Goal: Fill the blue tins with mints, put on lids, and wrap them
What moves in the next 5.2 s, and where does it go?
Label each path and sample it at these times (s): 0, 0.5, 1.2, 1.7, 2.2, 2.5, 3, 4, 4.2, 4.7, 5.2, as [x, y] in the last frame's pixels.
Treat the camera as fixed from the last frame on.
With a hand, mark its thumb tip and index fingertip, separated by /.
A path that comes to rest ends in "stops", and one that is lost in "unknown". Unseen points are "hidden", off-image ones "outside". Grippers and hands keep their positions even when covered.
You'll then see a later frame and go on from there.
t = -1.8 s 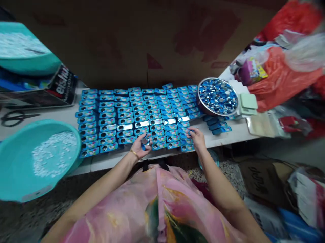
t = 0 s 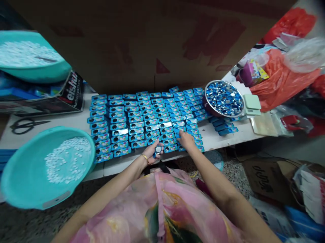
handful of round blue lids: [158, 151] [157, 152] [157, 151] [155, 156] [147, 158] [148, 156] [145, 158] [141, 162] [136, 161] stops
left hand: [160, 139]/[162, 144] [160, 144]/[162, 147] [159, 143]/[162, 144] [159, 148]/[161, 149] [152, 149]/[151, 150] [152, 150]/[150, 149] [151, 149]/[152, 150] [145, 154]/[148, 152] [139, 152]/[140, 153] [137, 153]/[139, 154] [139, 153]/[142, 151]
right hand: [176, 140]/[177, 134] [177, 146]/[175, 143] [166, 147]/[167, 142] [162, 151]/[158, 149] [169, 142]/[170, 140] [166, 143]/[168, 135] [164, 148]/[164, 147] [150, 154]/[150, 154] [150, 152]/[153, 151] [153, 147]/[152, 143] [144, 153]/[142, 146]

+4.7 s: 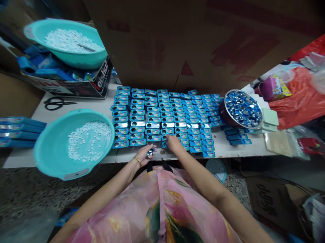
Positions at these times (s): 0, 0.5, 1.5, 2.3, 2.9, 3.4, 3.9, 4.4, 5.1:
handful of round blue lids: [150, 153] [151, 153] [150, 148] [160, 144] [163, 140] [157, 142] [159, 139] [162, 137] hidden
left hand: [153, 145]/[155, 146] [156, 145]/[158, 144] [150, 140]/[155, 141] [160, 139]/[162, 138] [162, 137]/[165, 135] [158, 137]/[160, 136] [156, 131]/[164, 133] [152, 130]/[161, 130] [147, 136]/[150, 136]
right hand: [168, 142]/[167, 138] [160, 146]/[158, 139] unknown

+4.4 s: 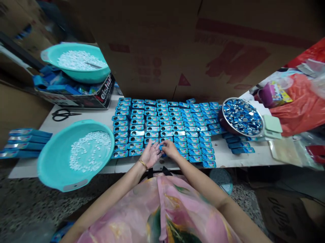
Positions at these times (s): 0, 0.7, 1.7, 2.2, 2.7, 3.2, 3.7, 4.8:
handful of round blue lids: hidden hidden [241, 118] [218, 136] [187, 147] [156, 146] [151, 143] [155, 139]
left hand: [151, 140]/[160, 140] [146, 146]/[150, 145] [178, 149]/[179, 149] [204, 137]/[212, 138] unknown
right hand: [162, 146]/[160, 144] [162, 139]/[163, 133] [237, 117]/[237, 116] [218, 133]/[214, 132] [189, 144]/[186, 143] [178, 130]/[178, 129] [174, 132]/[176, 128] [175, 128]/[176, 124]

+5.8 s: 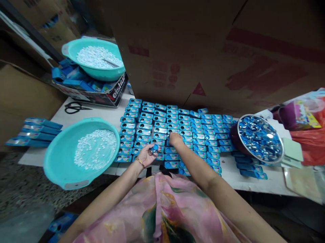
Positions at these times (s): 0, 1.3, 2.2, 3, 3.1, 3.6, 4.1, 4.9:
handful of round blue lids: [153, 150] [158, 148] [159, 148] [158, 149] [157, 148] [160, 144] [160, 141] [155, 140]
left hand: [155, 145]/[156, 144] [157, 141]/[159, 142] [161, 140]/[162, 141] [161, 139]/[164, 143] [159, 138]/[162, 140] [160, 136]/[161, 137] [160, 137]/[159, 136] [156, 137]/[156, 136]
right hand: [170, 142]/[170, 136] [160, 143]/[160, 140] [182, 132]/[184, 127] [170, 134]/[170, 134] [169, 131]/[168, 132] [163, 138]/[158, 136] [165, 139]/[160, 137] [169, 131]/[170, 126]

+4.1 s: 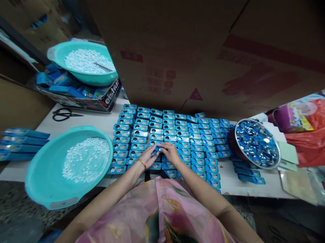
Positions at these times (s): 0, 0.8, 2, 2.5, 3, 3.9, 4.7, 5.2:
left hand: [156, 146]/[156, 145] [152, 146]/[153, 145] [159, 147]/[161, 143] [157, 147]/[158, 144] [153, 144]/[155, 140] [157, 143]/[158, 140] [155, 137]/[158, 136] [152, 145]/[155, 141]
right hand: [162, 148]/[157, 146] [166, 138]/[168, 133] [176, 133]/[178, 130] [165, 141]/[163, 140] [166, 131]/[166, 126] [179, 127]/[181, 124] [179, 121]/[177, 120] [179, 122]/[180, 118]

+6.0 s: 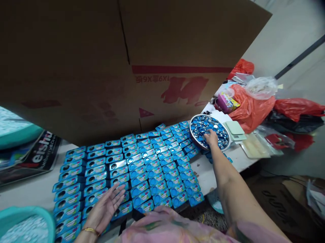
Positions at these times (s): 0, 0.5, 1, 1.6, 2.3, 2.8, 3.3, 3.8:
handful of round blue lids: [208, 134] [194, 135] [121, 188] [118, 191] [107, 188] [97, 195] [98, 194] [103, 188]
left hand: [116, 190]/[120, 182] [135, 175]/[142, 171] [124, 178]/[127, 178] [122, 177]/[124, 177] [107, 179]/[108, 178] [97, 186]/[98, 184] [98, 186]/[99, 183] [101, 179]/[102, 179]
right hand: [206, 134]/[208, 131] [190, 135]/[191, 131] [121, 186]/[114, 182] [119, 186]/[111, 188] [139, 140]/[142, 135] [124, 157]/[122, 155] [127, 151]/[127, 149] [114, 163]/[114, 161]

